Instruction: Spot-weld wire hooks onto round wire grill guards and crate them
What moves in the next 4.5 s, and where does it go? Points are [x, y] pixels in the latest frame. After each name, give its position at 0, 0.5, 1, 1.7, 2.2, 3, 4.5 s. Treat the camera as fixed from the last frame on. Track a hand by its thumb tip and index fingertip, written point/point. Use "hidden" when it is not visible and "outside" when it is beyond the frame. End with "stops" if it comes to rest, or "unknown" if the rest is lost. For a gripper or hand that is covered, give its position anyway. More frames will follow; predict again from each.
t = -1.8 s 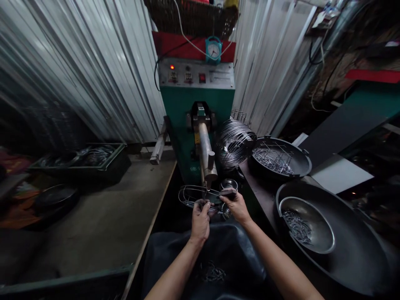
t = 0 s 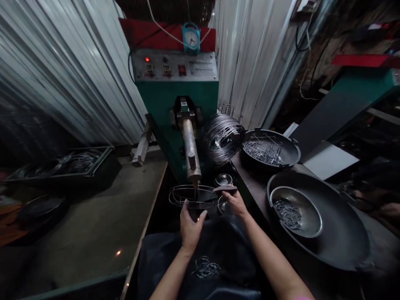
flat metal spacer plate: [225, 189] [231, 191] [215, 196] [210, 186] [215, 182] [213, 186] [215, 186]
left hand: [203, 211]/[187, 201] [210, 206]/[191, 199] [201, 209]/[184, 205] [196, 202]/[180, 200] [196, 200]/[182, 201] [179, 204]/[182, 209] [192, 201]/[188, 204]
right hand: [221, 191]/[221, 188] [227, 195]/[226, 189] [208, 202]/[210, 198] [202, 191]/[205, 187] [209, 186]/[210, 185] [206, 191]/[207, 188] [208, 190]/[209, 187]

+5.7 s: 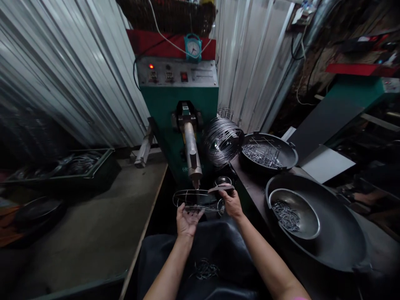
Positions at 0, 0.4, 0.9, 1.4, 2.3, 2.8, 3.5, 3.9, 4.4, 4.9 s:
round wire grill guard: [198, 201] [193, 203] [193, 203] [191, 196] [199, 199] [207, 202] [184, 212] [188, 217] [189, 233] [191, 236]
flat metal spacer plate: [221, 188] [213, 191] [210, 191] [206, 183] [235, 185] [232, 199] [221, 205] [221, 208] [212, 210] [212, 214]
left hand: [183, 204]/[188, 206] [178, 207]/[183, 212] [177, 209]/[182, 214] [177, 201]/[182, 206] [209, 205]/[202, 202] [208, 204]/[202, 205] [193, 214]/[187, 216] [181, 217]/[177, 218] [184, 231]/[181, 234] [187, 235]/[183, 236]
right hand: [221, 189]/[221, 185] [207, 196]/[207, 191] [204, 197]/[204, 192] [200, 189]/[201, 186] [232, 188]/[233, 185] [227, 203]/[226, 197] [217, 208]/[218, 203] [214, 212]/[214, 205] [206, 217]/[206, 212] [207, 213]/[209, 216]

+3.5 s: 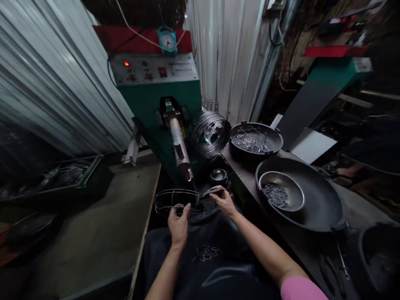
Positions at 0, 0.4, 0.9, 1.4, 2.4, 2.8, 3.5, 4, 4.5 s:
round wire grill guard: [179, 203] [183, 204] [186, 218] [188, 221] [183, 205] [187, 194] [187, 188] [189, 190] [191, 192]
flat metal spacer plate: [212, 191] [211, 192] [204, 196] [205, 200] [204, 193] [199, 183] [199, 177] [219, 170] [211, 182]
left hand: [188, 203]/[183, 206] [176, 206]/[173, 208] [180, 218]/[178, 222] [183, 221]/[180, 223] [182, 208]/[179, 210] [187, 197]/[185, 199] [184, 190]/[183, 193] [193, 191]/[185, 192] [182, 196]/[179, 200]
right hand: [210, 194]/[210, 190] [205, 196]/[205, 191] [199, 203]/[199, 198] [200, 199]/[203, 202] [198, 198]/[198, 192] [193, 187]/[193, 184] [193, 179]/[193, 178] [218, 169]/[217, 170] [207, 186]/[205, 181]

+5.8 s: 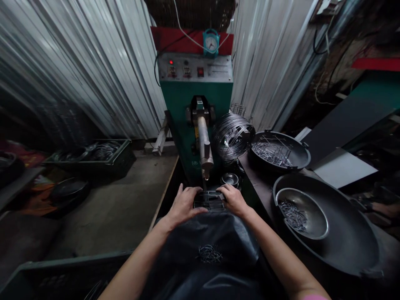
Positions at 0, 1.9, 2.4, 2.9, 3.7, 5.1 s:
round wire grill guard: [206, 200] [207, 193] [207, 193] [207, 193] [207, 197] [193, 226]
left hand: [206, 210]/[204, 192] [182, 208]/[180, 195] [176, 217]/[172, 212] [189, 212]/[186, 206] unknown
right hand: [222, 198]/[215, 192] [261, 227]/[260, 224] [328, 280]/[323, 269] [265, 233]/[261, 228] [210, 195]/[212, 194] [222, 224]/[222, 222]

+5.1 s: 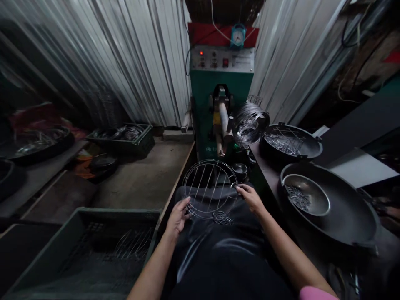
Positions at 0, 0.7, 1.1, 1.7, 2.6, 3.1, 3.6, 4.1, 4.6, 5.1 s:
round wire grill guard: [211, 188] [194, 181] [196, 183] [194, 183] stops
small bunch of wire hooks: hidden [220, 213] [219, 214] [220, 217] [232, 208] [233, 211] [231, 214] [228, 217] [232, 211] [236, 202]
left hand: [188, 198]/[188, 198] [184, 200]/[184, 200] [184, 202]/[185, 199] stops
right hand: [236, 186]/[234, 187] [228, 222]/[222, 213] [223, 225]/[220, 214] [224, 225]/[223, 223] [233, 211]/[232, 213] [236, 219]/[235, 217] unknown

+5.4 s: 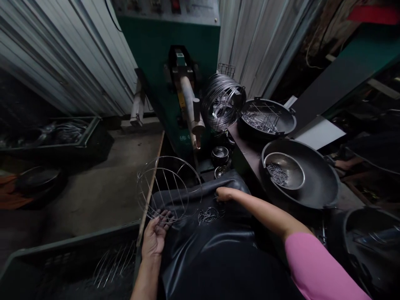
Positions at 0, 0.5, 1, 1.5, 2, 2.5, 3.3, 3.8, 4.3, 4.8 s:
round wire grill guard: [169, 188] [166, 189] [168, 189] [168, 189] [169, 191] [171, 192] [176, 189] [187, 169] [191, 169] [190, 163]
small bunch of wire hooks: [217, 195] [224, 195] [224, 197] [227, 196] [228, 198] [232, 196] [237, 187] [240, 186] stops
left hand: [158, 217]/[160, 212] [157, 216]/[159, 212] [158, 216]/[160, 212] [159, 218]/[159, 213] [160, 220]/[160, 216] [161, 219]/[160, 214] [163, 212]/[158, 206] [171, 182]/[160, 173] [176, 178]/[166, 173] [178, 173]/[169, 171]
right hand: [218, 202]/[219, 201] [225, 199]/[223, 200] [227, 203]/[224, 203] [231, 201]/[227, 202] [228, 202]/[226, 204] [231, 198]/[232, 200] [233, 189]/[235, 190] [238, 187]/[236, 187] [237, 188]/[235, 188] [240, 186]/[238, 186]

